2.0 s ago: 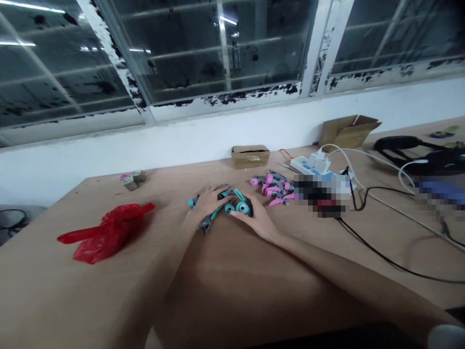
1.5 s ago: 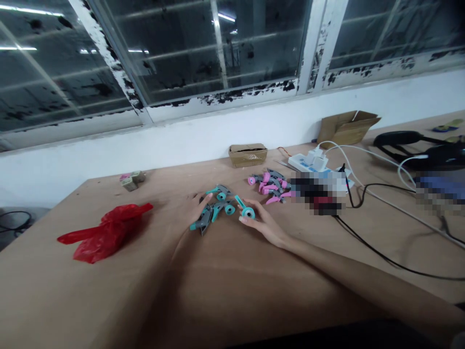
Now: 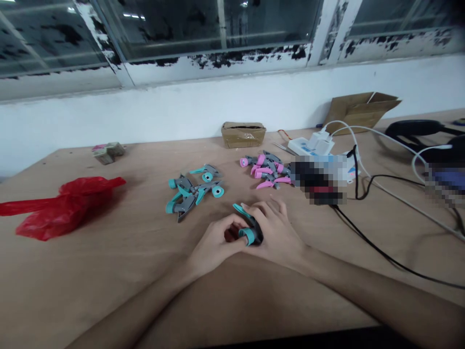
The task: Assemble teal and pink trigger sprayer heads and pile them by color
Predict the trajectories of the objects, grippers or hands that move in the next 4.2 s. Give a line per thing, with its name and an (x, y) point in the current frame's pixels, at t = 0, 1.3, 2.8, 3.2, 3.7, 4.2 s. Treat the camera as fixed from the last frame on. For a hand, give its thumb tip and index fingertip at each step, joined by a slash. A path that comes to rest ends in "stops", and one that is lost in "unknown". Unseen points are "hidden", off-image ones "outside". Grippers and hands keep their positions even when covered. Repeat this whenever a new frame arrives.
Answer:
left hand: (248, 239)/(250, 233) (248, 241)/(252, 231) (248, 242)/(250, 239) (249, 250)/(251, 240) (241, 236)/(241, 230) (240, 232)/(241, 228)
right hand: (239, 244)/(242, 210) (240, 241)/(243, 209) (246, 242)/(241, 215) (247, 241)/(241, 215) (240, 245)/(239, 206) (249, 231)/(241, 219)

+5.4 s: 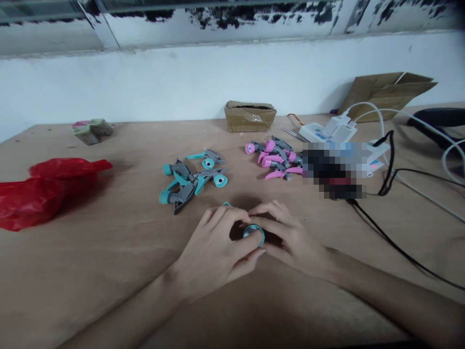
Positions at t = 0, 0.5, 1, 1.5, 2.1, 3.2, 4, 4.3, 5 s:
teal and grey trigger sprayer head: (254, 233) (259, 224) (262, 226) (265, 217) (253, 219) stops
left hand: (254, 249)/(255, 242) (251, 241)/(260, 228) (252, 244)/(260, 230) (247, 235)/(258, 226) (249, 235)/(257, 207) (246, 235)/(258, 209) (253, 237)/(262, 219) (253, 235)/(262, 221) (255, 235)/(261, 213)
right hand: (256, 244)/(243, 228) (258, 232)/(257, 225) (257, 226)/(263, 227) (258, 221)/(265, 218) (262, 236)/(248, 209) (253, 231)/(256, 227) (254, 227)/(258, 226) (255, 227)/(260, 228) (256, 228)/(251, 222)

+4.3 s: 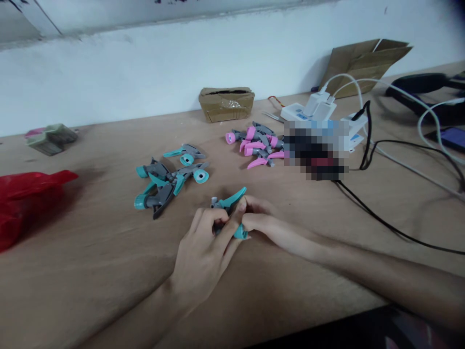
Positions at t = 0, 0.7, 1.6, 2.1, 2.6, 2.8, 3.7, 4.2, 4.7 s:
teal and grey trigger sprayer head: (235, 215) (232, 216) (234, 214) (224, 211) (226, 217) (228, 217) (231, 216) stops
left hand: (236, 231)/(244, 215) (238, 231)/(242, 207) (241, 232)/(245, 206) (233, 227)/(233, 200) (235, 229)/(232, 210) (234, 229)/(236, 211) (233, 229)/(235, 217) (236, 230)/(237, 226) (236, 229)/(239, 221)
right hand: (236, 223)/(242, 223) (236, 224)/(231, 219) (235, 225)/(239, 220) (240, 218)/(242, 213) (240, 225)/(233, 226) (241, 221)/(233, 227) (242, 224)/(231, 226) (242, 225)/(241, 227) (244, 220)/(244, 224)

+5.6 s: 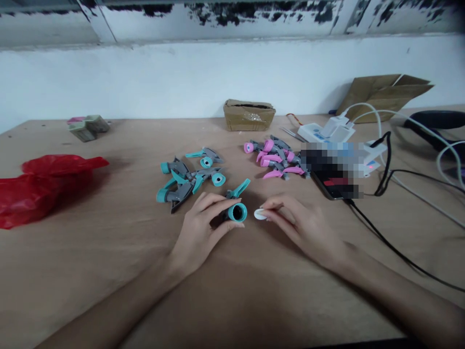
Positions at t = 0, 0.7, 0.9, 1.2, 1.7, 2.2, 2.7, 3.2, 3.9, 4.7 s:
teal and grey trigger sprayer head: (235, 207) (244, 219) (242, 217) (244, 218) (245, 221) (240, 218) (240, 219) (238, 216) (234, 212) (259, 194)
left hand: (241, 222)/(242, 203) (249, 234)/(252, 216) (247, 232)/(251, 213) (251, 237)/(253, 215) (251, 239)/(254, 218) (247, 235)/(249, 219) (247, 235)/(249, 220) (247, 235)/(251, 217) (240, 227)/(244, 212) (216, 186)/(207, 170)
right hand: (268, 216)/(264, 212) (262, 239)/(249, 235) (263, 235)/(248, 235) (257, 227)/(256, 228) (259, 229)/(254, 229) (253, 228)/(253, 230) (251, 229)/(250, 226) (250, 229)/(247, 227) (244, 221)/(241, 221) (255, 211)/(257, 189)

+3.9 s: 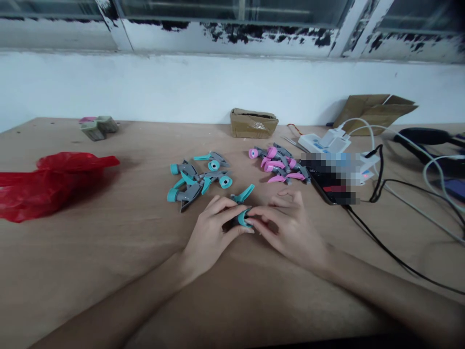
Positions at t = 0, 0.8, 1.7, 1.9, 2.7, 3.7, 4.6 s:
teal and grey trigger sprayer head: (242, 212) (267, 195) (216, 168) (206, 174) stops
teal and grey trigger sprayer head: (214, 161) (213, 163) (232, 203) (232, 207) (250, 214) (291, 221) (289, 221)
bunch of teal and grey sprayer heads: (193, 185) (199, 180) (205, 227) (204, 239) (206, 234) (184, 215) (184, 215)
left hand: (249, 225)/(254, 211) (228, 186)/(219, 171) (245, 234)/(240, 201) (222, 210)/(222, 200) (239, 246)/(228, 210) (291, 238)/(289, 218) (293, 235)/(283, 227)
right hand: (254, 219)/(251, 219) (265, 209)/(266, 189) (224, 170)/(210, 169) (228, 176)/(212, 174) (244, 230)/(243, 214) (296, 236)/(278, 220) (288, 234)/(283, 226)

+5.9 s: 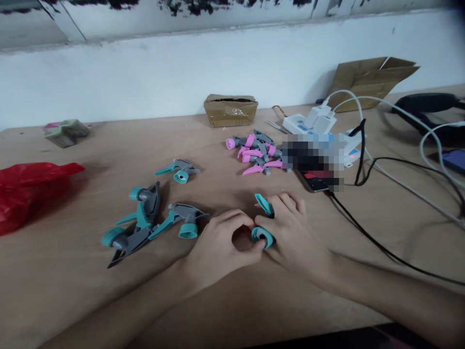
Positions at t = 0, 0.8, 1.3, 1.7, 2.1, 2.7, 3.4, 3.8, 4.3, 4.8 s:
teal and grey trigger sprayer head: (264, 225) (252, 218) (251, 217) (251, 217) (252, 221) (253, 219) (253, 217) (261, 212) (266, 208) (262, 211)
left hand: (258, 241)/(255, 238) (254, 231)/(250, 232) (251, 232)/(250, 235) (251, 234)/(249, 238) (251, 237)/(244, 242) (251, 235)/(250, 239) (250, 233)/(250, 230) (250, 230)/(255, 223) (261, 244)/(263, 218) (251, 226)/(256, 216)
right hand: (258, 232)/(259, 232) (258, 230)/(247, 218) (255, 230)/(250, 218) (253, 232)/(253, 221) (255, 231)/(253, 223) (254, 233)/(253, 220) (256, 229)/(254, 219) (260, 223)/(266, 219) (263, 214)/(271, 213) (259, 216)/(266, 213)

